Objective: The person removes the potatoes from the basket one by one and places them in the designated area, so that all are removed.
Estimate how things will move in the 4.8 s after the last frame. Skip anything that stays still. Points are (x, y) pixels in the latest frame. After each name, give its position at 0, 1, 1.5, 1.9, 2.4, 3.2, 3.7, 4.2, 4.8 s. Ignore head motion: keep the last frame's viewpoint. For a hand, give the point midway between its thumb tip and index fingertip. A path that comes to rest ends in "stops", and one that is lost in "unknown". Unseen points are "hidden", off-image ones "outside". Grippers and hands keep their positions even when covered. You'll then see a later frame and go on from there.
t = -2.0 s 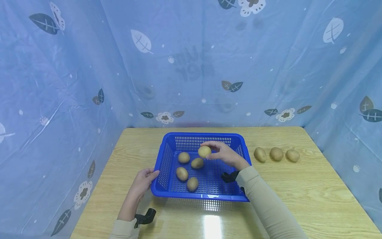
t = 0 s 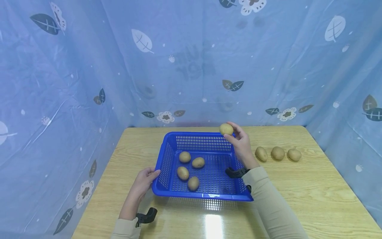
round yellow potato: (226, 129) (248, 125) (271, 128) (281, 136) (290, 145) (309, 156) stops
right hand: (227, 129) (250, 124) (272, 126) (283, 134) (293, 144) (314, 155) stops

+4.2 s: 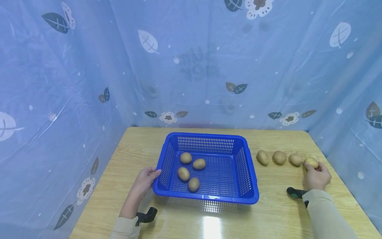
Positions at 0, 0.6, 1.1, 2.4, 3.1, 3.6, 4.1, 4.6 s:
right hand: (315, 162) (314, 162) (317, 162) (322, 163) (316, 151) (303, 142) (290, 134) (270, 132)

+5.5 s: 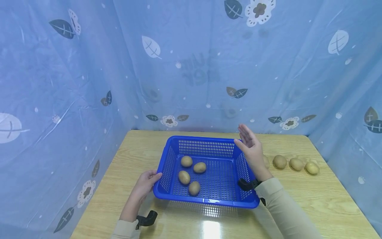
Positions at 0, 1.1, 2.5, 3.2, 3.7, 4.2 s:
right hand: (241, 132) (211, 135) (201, 153) (199, 161) (197, 166) (198, 167)

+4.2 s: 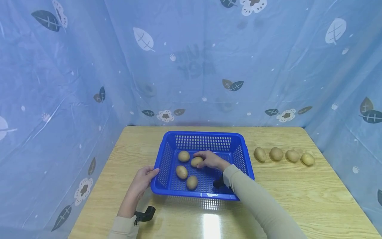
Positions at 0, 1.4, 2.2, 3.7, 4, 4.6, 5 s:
oblong brown potato: (197, 162) (197, 159) (198, 149) (212, 132) (217, 132) (239, 130) (260, 131)
right hand: (196, 162) (196, 161) (196, 150) (210, 131) (216, 131) (239, 129) (260, 128)

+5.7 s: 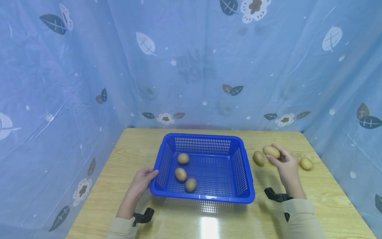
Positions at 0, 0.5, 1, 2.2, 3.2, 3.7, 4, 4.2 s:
oblong brown potato: (272, 152) (268, 161) (265, 170) (263, 175) stops
right hand: (272, 149) (269, 160) (266, 167) (263, 173) (270, 171) (277, 167) (277, 162) (276, 160)

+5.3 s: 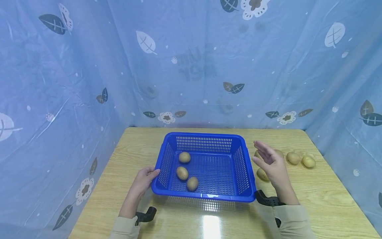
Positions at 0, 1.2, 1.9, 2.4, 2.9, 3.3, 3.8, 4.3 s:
right hand: (257, 150) (229, 147) (215, 144) (206, 146) (197, 154) (195, 163) (194, 171) (193, 178)

